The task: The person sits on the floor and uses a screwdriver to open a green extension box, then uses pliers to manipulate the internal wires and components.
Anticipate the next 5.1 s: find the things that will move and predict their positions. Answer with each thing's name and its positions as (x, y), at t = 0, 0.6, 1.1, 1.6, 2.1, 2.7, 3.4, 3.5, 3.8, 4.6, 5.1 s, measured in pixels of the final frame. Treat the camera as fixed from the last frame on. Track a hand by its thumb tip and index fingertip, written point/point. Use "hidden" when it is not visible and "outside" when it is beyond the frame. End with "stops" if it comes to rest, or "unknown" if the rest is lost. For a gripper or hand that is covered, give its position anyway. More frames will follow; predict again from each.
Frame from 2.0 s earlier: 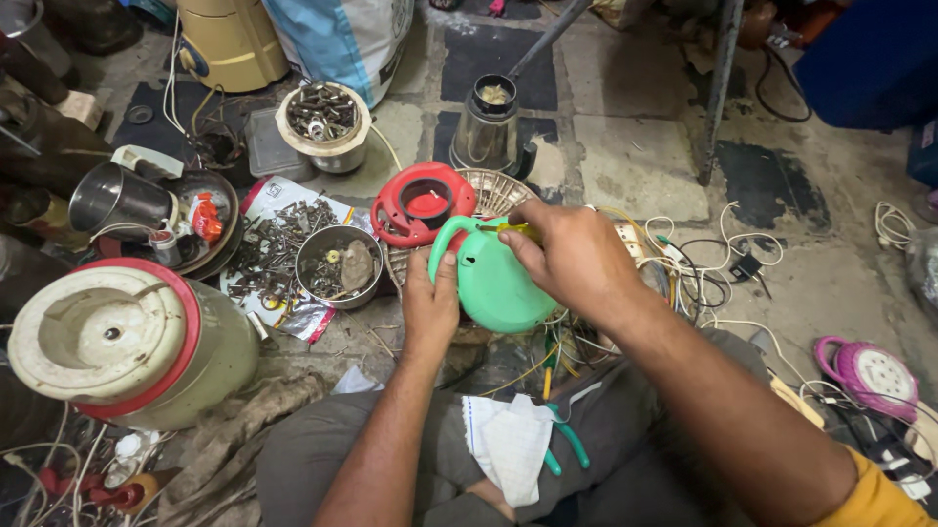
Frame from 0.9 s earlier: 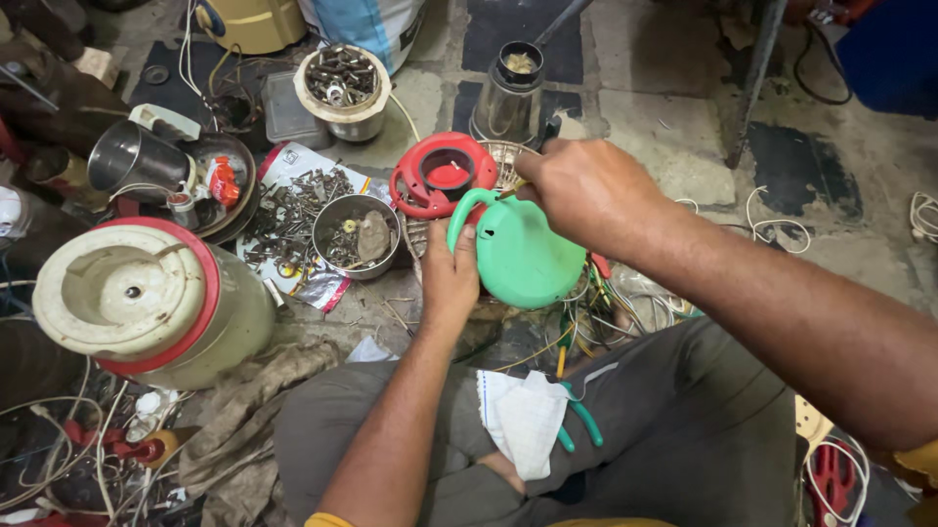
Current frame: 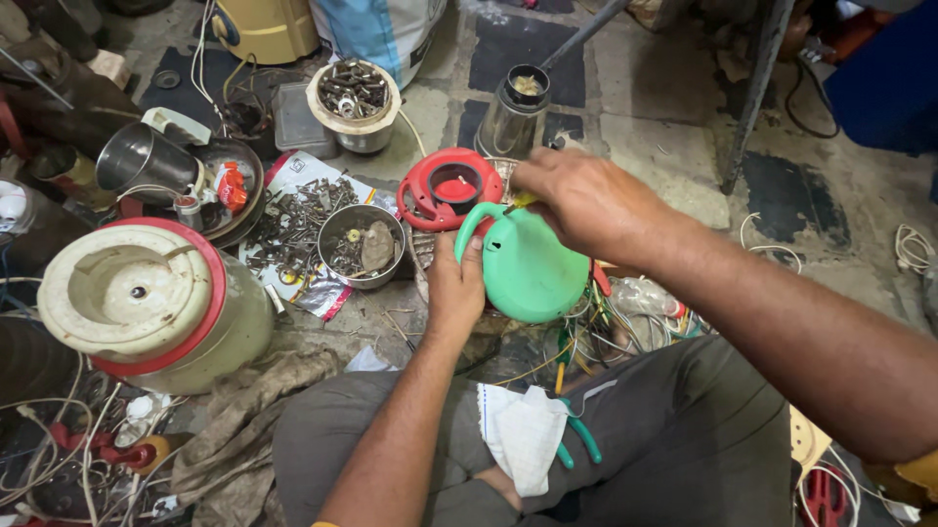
yellow-handled screwdriver: (523, 199) (527, 202) (523, 204) (533, 200) (529, 199) (539, 199) (545, 197) (536, 231) (551, 246) (560, 244) (543, 247)
green extension box body: (529, 268) (529, 268) (529, 267) (531, 266) (532, 266) (530, 266) (526, 268) (523, 267) (522, 266) (509, 282) (509, 282)
green extension box cover: (533, 268) (534, 269) (534, 269) (534, 267) (536, 267) (535, 266) (530, 266) (527, 268) (526, 266) (515, 282) (515, 282)
left hand: (475, 238)/(471, 232) (475, 237)/(471, 230) (475, 237)/(470, 228) (476, 236)/(472, 233) (477, 236)/(473, 231) (467, 236)/(471, 231) (460, 236)/(469, 239) (457, 237)/(469, 240) (454, 237)/(465, 236) (379, 255)/(379, 236) (370, 296)/(367, 296)
right hand: (527, 210)/(536, 189) (531, 214)/(520, 186) (525, 211)/(533, 179) (532, 214)/(534, 186) (538, 207)/(543, 189) (535, 212)/(539, 184) (551, 214)/(545, 187) (543, 247)/(539, 220) (555, 258)/(554, 232) (571, 251)/(568, 236) (560, 258)/(555, 238)

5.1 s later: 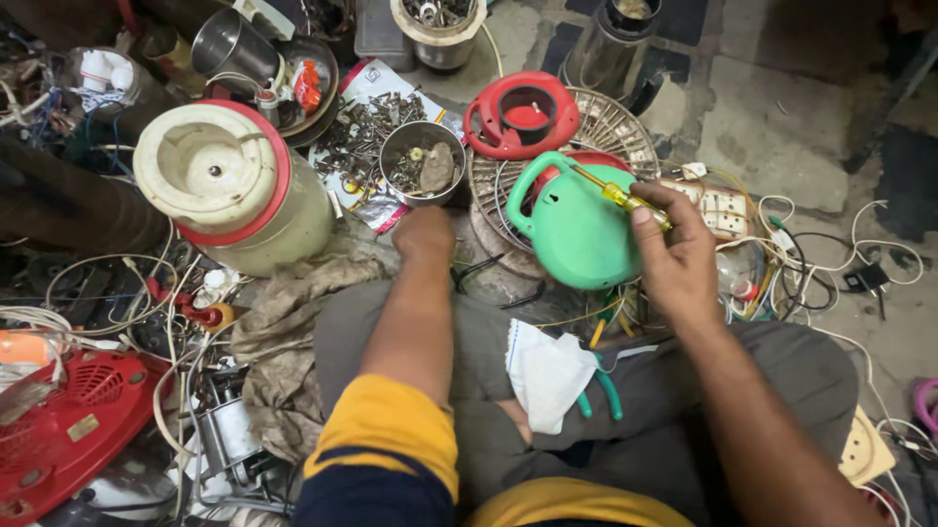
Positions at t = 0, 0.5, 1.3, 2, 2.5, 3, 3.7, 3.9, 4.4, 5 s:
yellow-handled screwdriver: (621, 198) (624, 200) (624, 203) (565, 235) (552, 226) (534, 234) (540, 236) hidden hidden hidden
green extension box body: (577, 227) (577, 227) (578, 230) (577, 231) (568, 234) (557, 226) stops
green extension box cover: (583, 228) (583, 228) (583, 232) (581, 226) (571, 231) (564, 213) (561, 228) (559, 256) (561, 252) (558, 247)
left hand: (435, 225)/(433, 225) (422, 219)/(420, 221) (554, 254)/(519, 238) (575, 251)/(548, 241) stops
right hand: (637, 212)/(636, 189) (639, 211)/(638, 190) (643, 215)/(639, 196) (578, 239)/(588, 225) (562, 231)/(589, 212) (560, 260)/(556, 239) (564, 251)/(565, 225) (558, 257)/(526, 239) (552, 248)/(550, 222) (550, 252)/(542, 228)

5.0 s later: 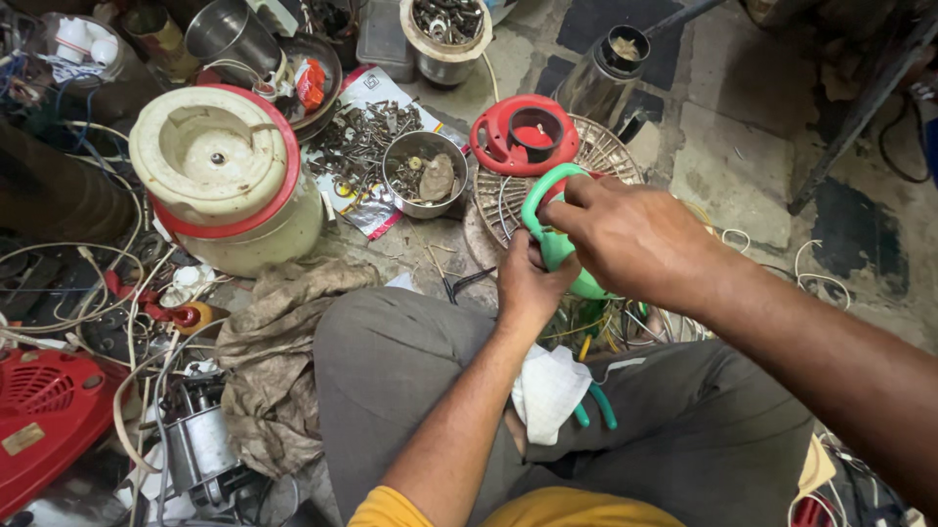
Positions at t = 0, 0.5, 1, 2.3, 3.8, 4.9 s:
yellow-handled screwdriver: hidden (553, 228) hidden (666, 205) (636, 271) (615, 267)
green extension box body: (560, 231) (562, 225) (564, 221) (592, 237) (583, 211) (582, 211)
green extension box cover: (563, 246) (565, 232) (569, 221) (597, 239) (587, 214) (587, 213)
left hand: (577, 256)/(549, 243) (578, 255)/(551, 239) (575, 254)/(543, 232) (539, 235)/(540, 209) (529, 173)/(523, 154) (531, 170)/(528, 154)
right hand: (570, 248)/(565, 223) (573, 244)/(573, 217) (572, 246)/(572, 212) (675, 209)/(692, 205) (635, 279)/(649, 259) (621, 269)/(646, 252)

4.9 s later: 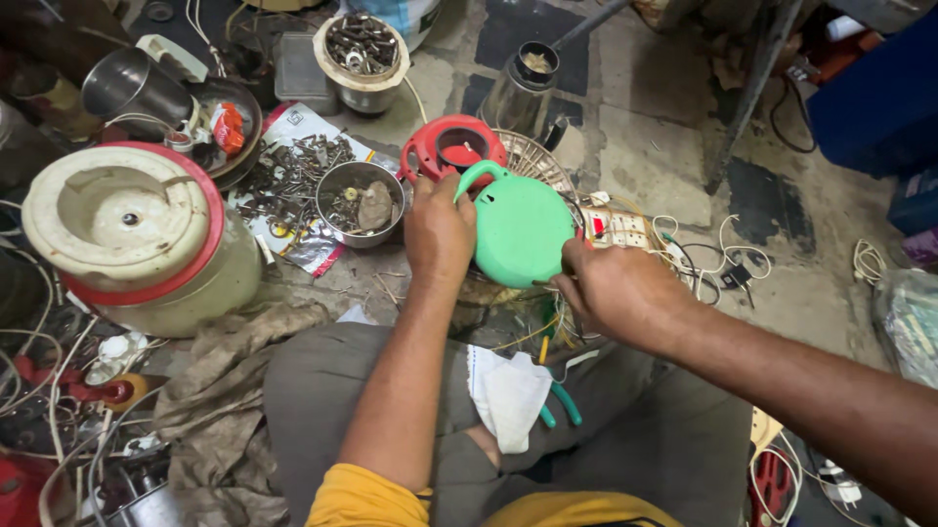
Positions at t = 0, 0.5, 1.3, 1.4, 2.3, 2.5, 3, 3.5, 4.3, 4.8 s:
yellow-handled screwdriver: (554, 283) (556, 278) (549, 281) (551, 282) hidden hidden hidden hidden hidden (648, 255)
right hand: (559, 284)/(580, 265) (557, 297)/(567, 276) (573, 301)/(553, 289) (568, 294)/(560, 277) (565, 299)/(551, 279) (558, 305)/(551, 290) (551, 309)/(547, 289) (550, 317)/(537, 300) (542, 314)/(538, 289) (653, 266)/(648, 246)

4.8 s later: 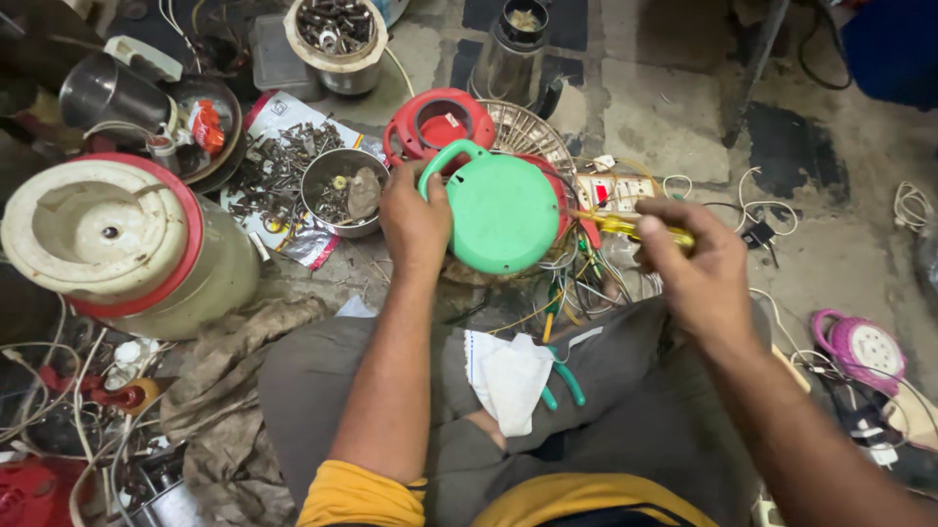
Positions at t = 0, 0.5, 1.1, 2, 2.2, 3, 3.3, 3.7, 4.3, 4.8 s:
yellow-handled screwdriver: (627, 225) (587, 283) (595, 299) (607, 288) (619, 235) (583, 198) (569, 184) (578, 184) (589, 199) (579, 186)
green extension box body: (497, 212) (491, 218) (474, 223) (501, 222) (505, 219) (510, 223) (508, 226) (509, 226) (502, 230) (512, 234)
green extension box cover: (501, 214) (494, 218) (476, 224) (503, 224) (506, 221) (513, 225) (511, 228) (512, 227) (503, 231) (513, 235)
left hand: (436, 175)/(427, 164) (430, 182)/(423, 164) (421, 191)/(421, 180) (451, 176)/(440, 159) (457, 170)/(454, 151) (460, 173)/(459, 151) (460, 174)/(455, 157) (456, 174)/(451, 158) (453, 174)/(451, 159) (462, 178)/(456, 162)
right hand: (633, 236)/(628, 215) (592, 298)/(589, 278) (597, 316)/(597, 283) (613, 305)/(613, 277) (620, 249)/(619, 221) (585, 195)/(586, 193) (577, 192)/(556, 183) (585, 194)/(562, 179) (601, 203)/(580, 192) (598, 200)/(576, 180)

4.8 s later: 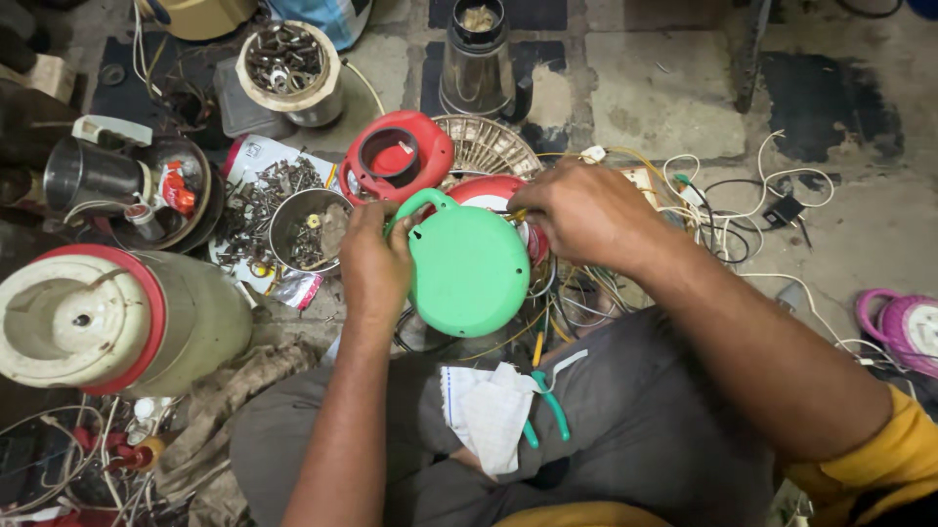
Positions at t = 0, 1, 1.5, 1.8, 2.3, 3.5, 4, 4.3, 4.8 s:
yellow-handled screwdriver: (520, 214) (556, 222) (540, 174) (501, 170) (553, 201) (601, 233) (729, 187) (702, 161) hidden
green extension box body: (466, 268) (465, 242) (461, 250) (465, 250) (453, 247) (468, 255) (468, 239) (446, 242) (447, 252)
green extension box cover: (467, 269) (455, 251) (449, 263) (457, 260) (442, 258) (507, 185) (649, 133) (669, 106) (638, 117)
left hand: (404, 220)/(395, 205) (449, 305)/(381, 270) (412, 316)/(374, 268) (414, 313)/(378, 265) (404, 305)/(364, 259) (422, 300)/(386, 259) (402, 271)/(392, 227) (388, 282)/(380, 229) (289, 335)/(288, 330)
right hand: (543, 226)/(518, 207) (552, 232)/(554, 212) (516, 189)/(517, 175) (477, 187)/(491, 178) (525, 214)/(526, 198) (583, 159)/(571, 178) (748, 124)/(717, 143) (728, 111)/(705, 123) (678, 104)/(662, 118)

